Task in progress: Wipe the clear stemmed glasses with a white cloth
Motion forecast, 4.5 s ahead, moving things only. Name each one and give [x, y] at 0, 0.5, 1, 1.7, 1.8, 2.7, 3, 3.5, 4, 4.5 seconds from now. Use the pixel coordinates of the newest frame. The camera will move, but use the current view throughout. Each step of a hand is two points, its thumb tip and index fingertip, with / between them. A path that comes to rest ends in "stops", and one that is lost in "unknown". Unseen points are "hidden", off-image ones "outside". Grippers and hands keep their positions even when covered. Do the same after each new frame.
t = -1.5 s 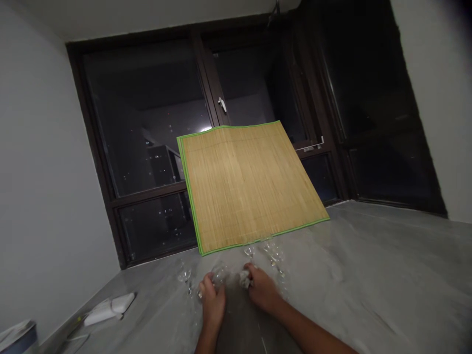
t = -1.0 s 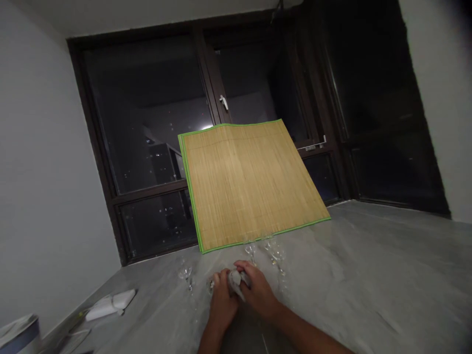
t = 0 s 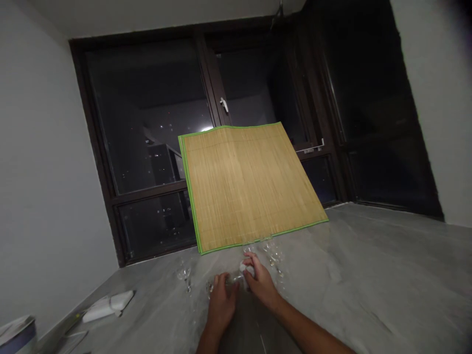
white cloth: [246, 269] [243, 275] [243, 273] [243, 275] [242, 276] [243, 276] [241, 278] [240, 281] [242, 275] [245, 280]
left hand: [234, 281]/[231, 276] [232, 280]/[228, 280] [234, 280]/[231, 278] [234, 280]/[230, 279] [234, 281]/[231, 280] [237, 282]/[232, 277] [236, 281]/[232, 277] [228, 273]/[232, 281] [234, 274]/[236, 283] [239, 277]/[240, 284]
right hand: [246, 273]/[243, 256] [250, 287]/[240, 259] [250, 277]/[246, 252] [242, 287]/[241, 262] [240, 289]/[238, 264] [247, 276]/[244, 255] [242, 287]/[237, 259] [241, 281]/[236, 263] [246, 263]/[246, 251] [252, 278]/[246, 255]

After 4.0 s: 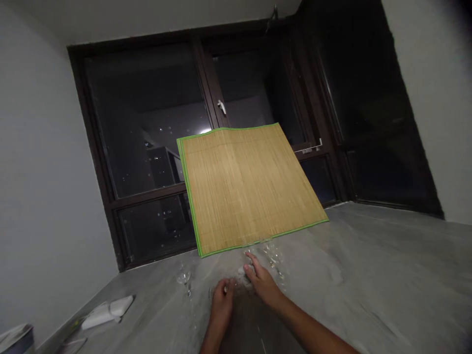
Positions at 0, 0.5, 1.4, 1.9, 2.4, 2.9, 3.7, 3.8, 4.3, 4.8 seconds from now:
white cloth: [242, 278] [245, 283] [245, 267] [242, 273] [240, 278] [231, 307] [234, 295] [234, 294] [236, 288] [234, 285]
clear stemmed glass: [235, 283] [237, 286] [232, 281] [229, 278] [232, 281] [231, 277] [248, 265] [252, 264] stops
clear stemmed glass: [184, 280] [184, 280] [184, 280] [184, 280] [184, 280] [185, 280] [199, 282] [203, 282] [212, 277] [226, 284]
right hand: [246, 265]/[245, 253] [253, 281]/[247, 257] [248, 272]/[250, 244] [242, 276]/[244, 252] [240, 282]/[241, 255] [240, 317]/[223, 290] [249, 302]/[240, 285] [252, 298]/[243, 282] [244, 299]/[234, 269] [243, 288]/[233, 262]

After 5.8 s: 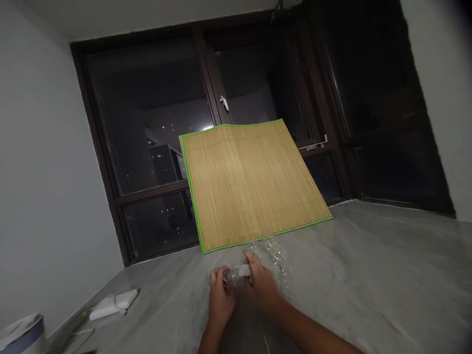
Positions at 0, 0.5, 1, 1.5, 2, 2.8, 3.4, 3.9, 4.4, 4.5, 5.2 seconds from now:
white cloth: [242, 271] [242, 273] [239, 276] [234, 283] [249, 253] [297, 245] [309, 251] [309, 251] [309, 251] [306, 250] [285, 241]
clear stemmed glass: [230, 277] [230, 278] [227, 277] [227, 283] [231, 276] [255, 287] [260, 281] [264, 276] stops
left hand: [230, 288]/[231, 270] [228, 287]/[230, 270] [224, 289]/[226, 272] [228, 293]/[230, 276] [237, 283]/[233, 274] [261, 299]/[260, 286] [272, 305]/[267, 279] [277, 293]/[271, 278] [273, 291]/[270, 280] stops
right hand: [250, 278]/[242, 254] [247, 270]/[243, 256] [245, 285]/[240, 259] [242, 284]/[235, 266] [258, 251]/[260, 236] [294, 244]/[297, 232] [289, 231]/[277, 226] [286, 236]/[267, 232] unknown

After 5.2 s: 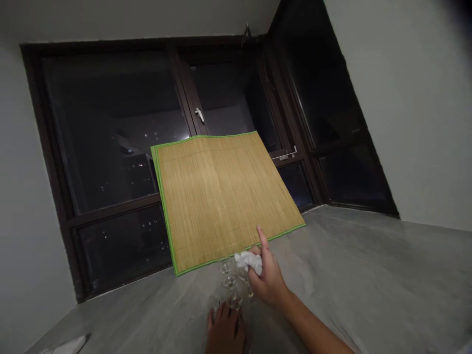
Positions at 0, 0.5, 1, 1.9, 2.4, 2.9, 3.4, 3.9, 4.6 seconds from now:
white cloth: [249, 262] [246, 275] [244, 278] [265, 253] [265, 260] stops
clear stemmed glass: [228, 281] [228, 281] [228, 281] [228, 281] [228, 281] [228, 281] [229, 282] [224, 299] [162, 312]
clear stemmed glass: [235, 300] [235, 300] [235, 300] [235, 300] [235, 300] [234, 297] [232, 294] [227, 328] [158, 329]
clear stemmed glass: [224, 268] [224, 268] [224, 268] [224, 268] [224, 268] [224, 268] [226, 269] [219, 291] [166, 298]
left hand: [241, 318]/[242, 306] [244, 322]/[242, 306] [244, 322]/[242, 307] [243, 322]/[242, 307] [244, 323]/[242, 302] [250, 318]/[244, 287] [244, 307]/[241, 285] outside/[241, 320] [173, 337]/[180, 313]
right hand: [251, 265]/[261, 228] [248, 282]/[257, 238] [246, 286]/[254, 235] [267, 255]/[273, 236] [267, 261]/[271, 245] [266, 263]/[269, 246] [264, 265]/[265, 248] stops

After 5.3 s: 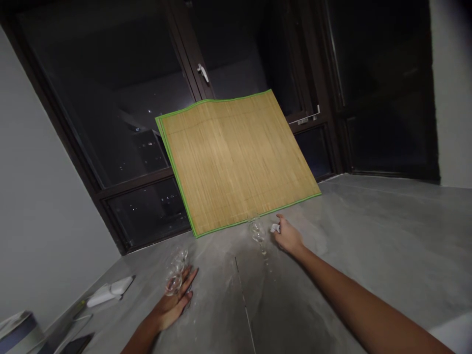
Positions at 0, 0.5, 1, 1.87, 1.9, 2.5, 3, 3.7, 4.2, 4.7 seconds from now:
white cloth: [275, 228] [274, 229] [274, 229] [274, 230] [274, 230] [274, 230] [274, 230] [281, 261] [281, 261] [272, 245]
clear stemmed glass: [177, 269] [175, 273] [174, 275] stops
clear stemmed glass: [173, 285] [168, 292] [163, 299] [160, 304] stops
clear stemmed glass: [256, 228] [256, 228] [256, 228] [256, 228] [256, 228] [256, 228] [256, 228] [255, 232] [246, 235] [239, 246]
clear stemmed glass: [259, 236] [259, 236] [259, 236] [259, 236] [259, 236] [259, 236] [259, 236] [259, 241] [250, 245] [241, 257]
left hand: [191, 290]/[195, 272] [188, 298]/[192, 278] [183, 306]/[189, 286] [180, 313]/[185, 288] [179, 313]/[184, 288] [168, 327]/[175, 300] [148, 342]/[154, 318] [245, 283]/[242, 262] [264, 262]/[260, 243] [253, 278]/[255, 264]
right hand: [276, 230]/[277, 216] [276, 231]/[277, 216] [276, 231]/[277, 216] [276, 231]/[277, 216] [276, 231]/[277, 216] [275, 231]/[276, 217] [275, 231]/[276, 216] [268, 251]/[256, 237] [266, 254]/[252, 241] [270, 239]/[264, 225]

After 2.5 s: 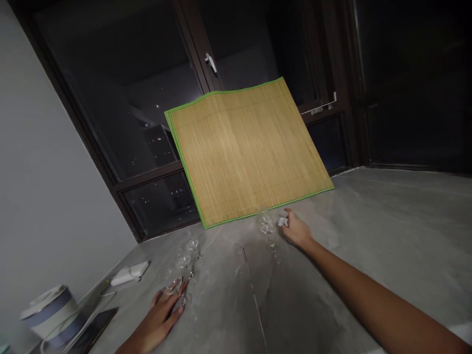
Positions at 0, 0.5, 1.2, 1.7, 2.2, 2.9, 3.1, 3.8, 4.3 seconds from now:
white cloth: [282, 222] [283, 223] [290, 252] [290, 252] [281, 237] [278, 236] [276, 235] [270, 235] [262, 242]
clear stemmed glass: [265, 221] [265, 221] [263, 224] [254, 227] [247, 237] [211, 239] stops
clear stemmed glass: [268, 229] [268, 229] [267, 233] [258, 237] [250, 247] [214, 249] [214, 250] [210, 251] [208, 251]
left hand: [182, 306]/[187, 284] [165, 317]/[169, 298] [253, 271]/[250, 252] [272, 253]/[269, 235] [261, 267]/[263, 255] [222, 263]/[222, 249] [221, 264]/[221, 249] [215, 259]/[214, 249] [216, 256]/[208, 249]
right hand: [284, 224]/[285, 210] [283, 223]/[285, 209] [276, 242]/[265, 229] [274, 246]/[260, 233] [279, 231]/[273, 218] [279, 230]/[274, 218] [275, 232]/[272, 218] [276, 235]/[276, 223] [265, 244]/[265, 228]

